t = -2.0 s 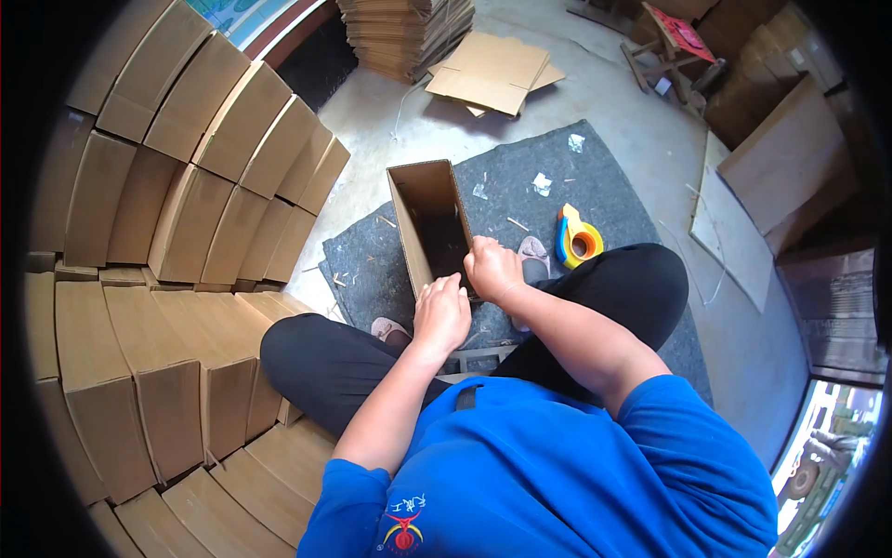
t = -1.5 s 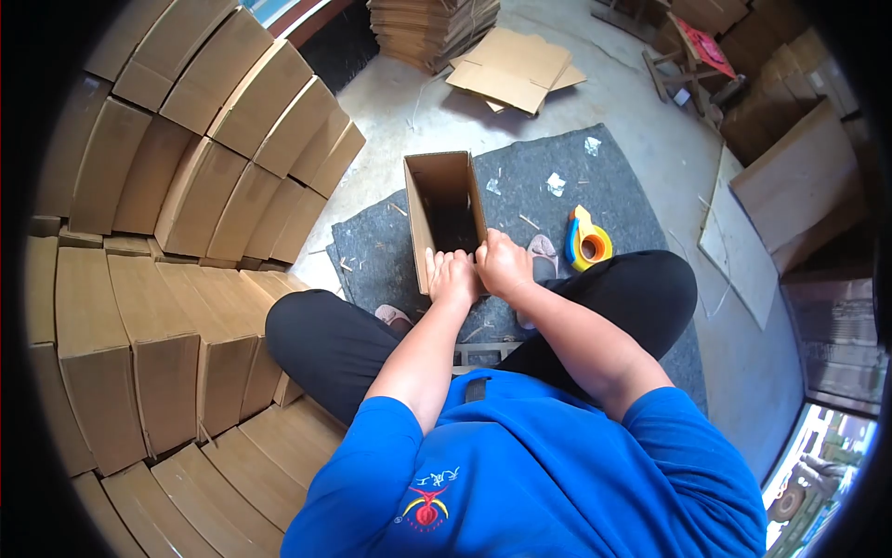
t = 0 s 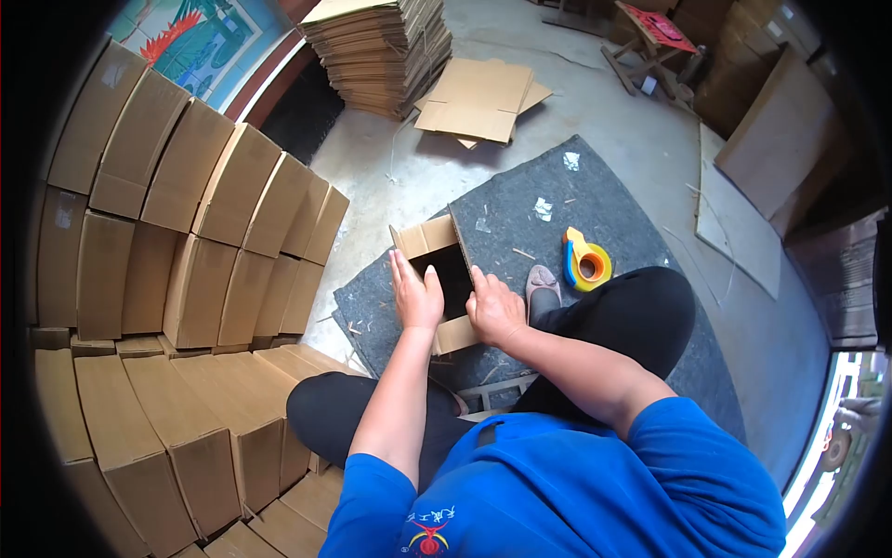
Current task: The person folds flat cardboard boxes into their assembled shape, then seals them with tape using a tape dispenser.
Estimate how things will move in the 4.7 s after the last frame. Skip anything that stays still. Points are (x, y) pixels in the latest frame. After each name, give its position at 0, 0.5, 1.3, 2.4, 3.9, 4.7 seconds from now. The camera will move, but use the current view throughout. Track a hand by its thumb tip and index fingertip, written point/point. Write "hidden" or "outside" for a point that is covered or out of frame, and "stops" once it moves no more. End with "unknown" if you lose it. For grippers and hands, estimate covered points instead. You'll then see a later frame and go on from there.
brown cardboard box: (436, 283) (438, 277) (446, 280) (443, 287) (450, 252) (426, 257)
blue and orange tape dispenser with yellow tape: (585, 262) (585, 262) (585, 262) (585, 262) (586, 259) (548, 214)
left hand: (431, 267)/(394, 248) (452, 274)/(428, 251) (452, 279)/(434, 255) (492, 343)/(462, 304) (457, 299)/(456, 297) (496, 231)/(487, 170)
right hand: (473, 296)/(478, 269) (460, 307)/(461, 273) (459, 291)/(463, 282) (421, 241)/(418, 220) (577, 277)/(590, 276) (568, 254)/(560, 220)

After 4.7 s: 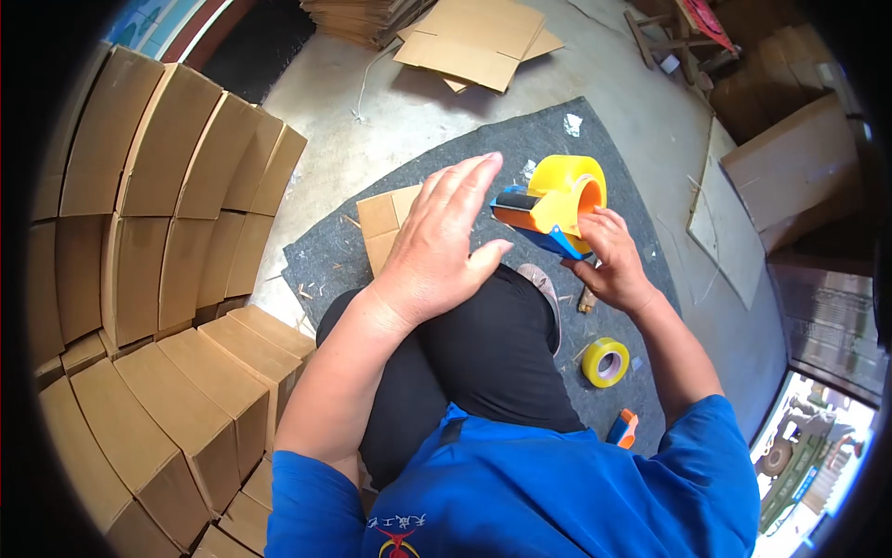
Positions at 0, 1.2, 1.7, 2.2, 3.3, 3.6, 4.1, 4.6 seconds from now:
brown cardboard box: (393, 227) (393, 227) (415, 242) (405, 242) (410, 253) (424, 253) stops
blue and orange tape dispenser with yellow tape: (553, 205) (439, 196) (446, 197) (458, 198) (477, 224) (502, 185) (443, 376) (482, 325)
left hand: (494, 241)/(498, 157) (341, 217)/(344, 221) (371, 242)/(355, 221) (398, 193)/(389, 198) (385, 262)/(380, 256) (362, 189)/(370, 199) (308, 314)/(353, 313) (361, 317)/(368, 319)
right hand: (571, 262)/(572, 223) (445, 185)/(473, 185) (453, 183)/(476, 187) (469, 184)/(494, 188) (465, 237)/(471, 221) (532, 180)/(533, 174) (512, 352)/(514, 287) (482, 320)/(514, 303)

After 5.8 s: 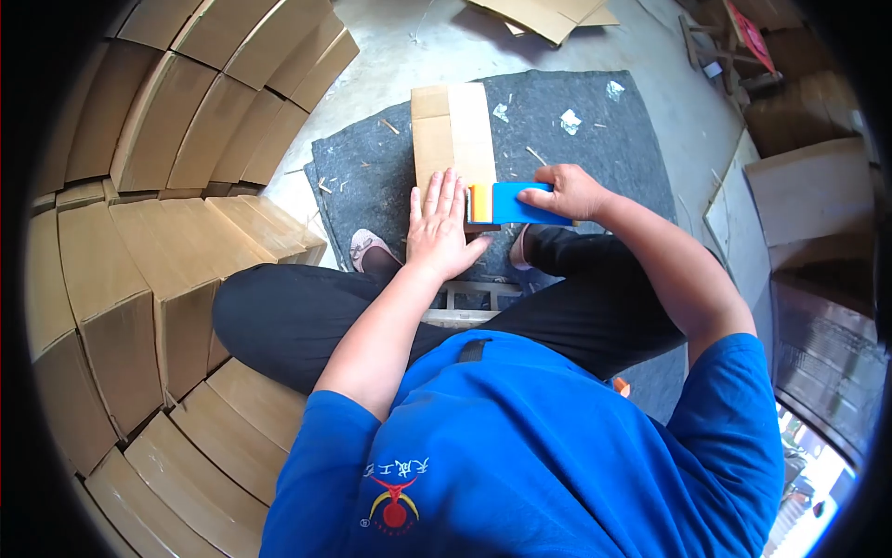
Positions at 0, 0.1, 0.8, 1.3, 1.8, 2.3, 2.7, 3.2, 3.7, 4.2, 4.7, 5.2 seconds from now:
brown cardboard box: (453, 153) (452, 155) (455, 154) (456, 153) (469, 135) (483, 156) (468, 150) (468, 150) (468, 150) (472, 155) (477, 153) (483, 151)
blue and orange tape dispenser with yellow tape: (519, 204) (518, 205) (538, 205) (537, 243) (544, 219) (612, 164) (535, 172) (514, 179) (492, 140) (477, 141) (487, 134) (572, 132)
right hand: (522, 194)/(539, 193) (521, 196)/(540, 196) (529, 202)/(549, 203) (509, 269)/(506, 255) (527, 220)/(532, 197) (605, 166)/(617, 161) (558, 188)/(553, 148) (527, 179)/(532, 167) (482, 133)/(511, 127) (468, 136)/(497, 126) (465, 130)/(501, 121) (568, 126)/(583, 124)

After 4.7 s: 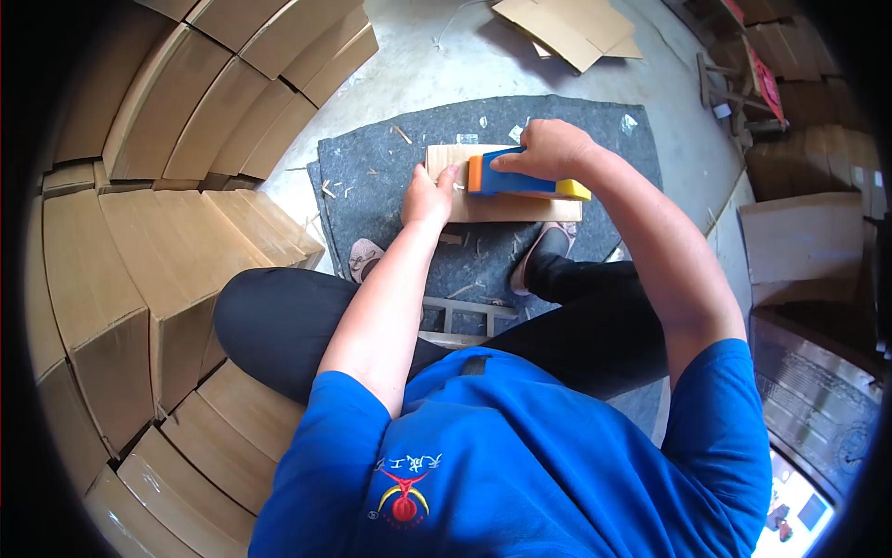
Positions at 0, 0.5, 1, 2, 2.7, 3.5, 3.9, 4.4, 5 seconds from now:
brown cardboard box: (502, 186) (506, 184) (523, 182) (517, 183) (519, 180) (534, 180) (524, 181) (501, 184) (501, 182)
blue and orange tape dispenser with yellow tape: (523, 174) (598, 180) (611, 185) (614, 187) (607, 191) (600, 211) (627, 199) (608, 218) (608, 218)
left hand: (452, 166)/(427, 167) (439, 164)/(432, 164) (460, 165)/(438, 134) (592, 209)/(572, 148) (581, 207)/(581, 159) (564, 197)/(575, 188) (572, 223)/(581, 187) (558, 209)/(557, 178) (442, 202)/(415, 192)
right hand: (501, 166)/(534, 159) (599, 174)/(609, 170) (612, 180)/(623, 179) (622, 185)/(627, 185) (612, 186)/(625, 189) (576, 221)/(569, 186) (625, 212)/(620, 192) (568, 197)/(574, 163) (582, 198)/(576, 191)

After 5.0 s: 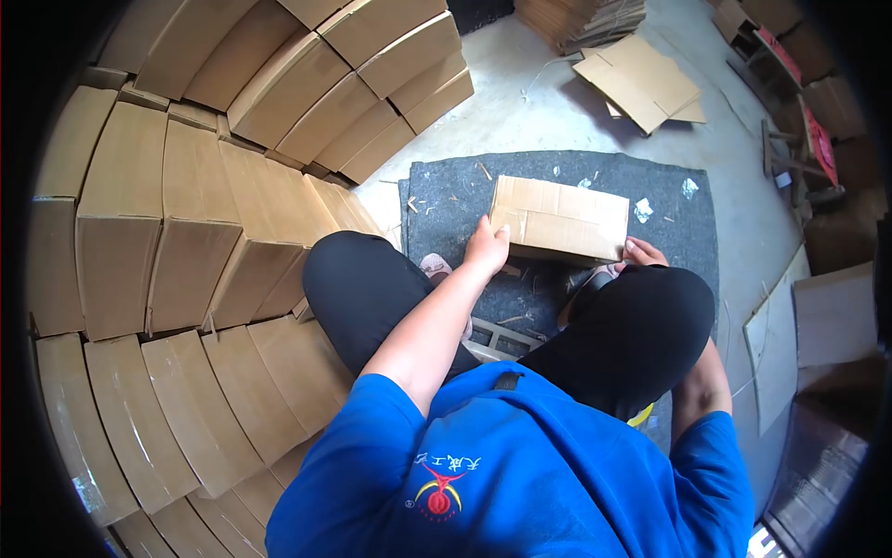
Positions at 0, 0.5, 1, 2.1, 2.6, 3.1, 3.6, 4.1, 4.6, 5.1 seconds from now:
yellowish tape roll: (641, 413) (641, 413) (644, 396) (695, 360) hidden hidden hidden hidden hidden hidden
dark gray felt mat: (557, 272) (557, 272) (557, 272) (557, 272) (557, 272) (557, 272) (557, 272) (557, 272) (534, 262) (533, 257)
left hand: (504, 226)/(484, 216) (515, 342)/(509, 348) (554, 361)/(547, 365) (573, 363)/(544, 387) (624, 353)/(605, 377) (592, 325)/(567, 328) (401, 333)/(406, 324) (444, 282)/(426, 283) (428, 231)/(401, 243) (428, 237)/(401, 247)
right hand: (628, 242)/(625, 238) (635, 447)/(622, 442) (630, 383)/(638, 397) (642, 333)/(654, 342) (641, 333)/(634, 332) (675, 261)/(676, 260) (607, 210)/(604, 183) (602, 229)/(588, 184) (595, 230)/(585, 191) (594, 232)/(584, 191)

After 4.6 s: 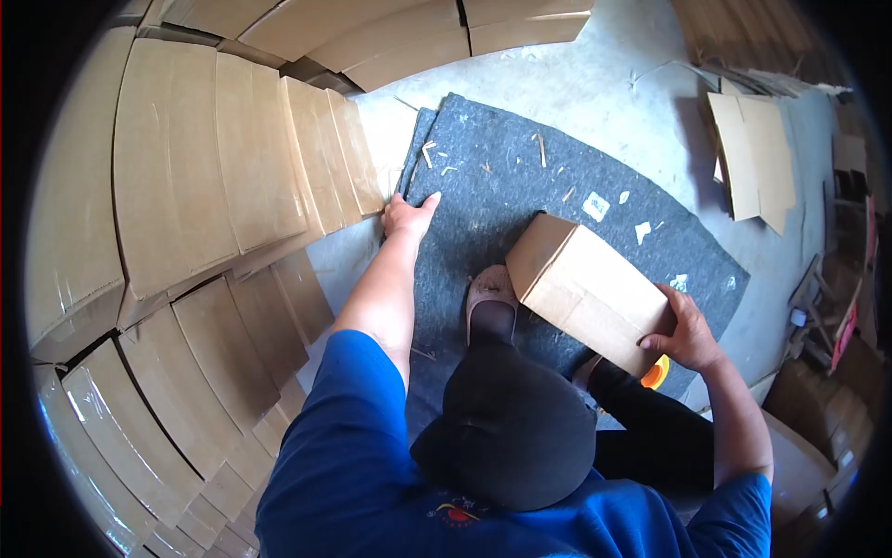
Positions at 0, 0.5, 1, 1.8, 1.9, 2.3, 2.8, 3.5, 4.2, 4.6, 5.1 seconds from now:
brown cardboard box: (591, 293) (590, 293) (590, 293) (591, 308) (591, 317) (589, 308) (599, 301) (420, 122) stops
dark gray felt mat: (544, 279) (547, 278) (542, 281) (594, 297) (592, 300) (580, 303) (565, 301) stops
left hand: (436, 199)/(394, 195) (434, 207)/(393, 201) (423, 220)/(426, 227) (530, 245)/(531, 224) (527, 248)/(534, 229) (481, 206)/(466, 192) (533, 292)/(521, 257) (402, 149)/(370, 123) (436, 238)/(409, 206) (453, 304)/(442, 283) (438, 330)/(434, 317)
right hand: (642, 348)/(658, 286) (640, 350)/(657, 287) (639, 348)/(656, 286) (639, 369)/(656, 302) (640, 385)/(657, 316) (643, 377)/(661, 307) (662, 356)/(688, 309) (518, 155)/(513, 154) (584, 223)/(585, 194) (718, 364)/(725, 354) (676, 307)/(680, 288)

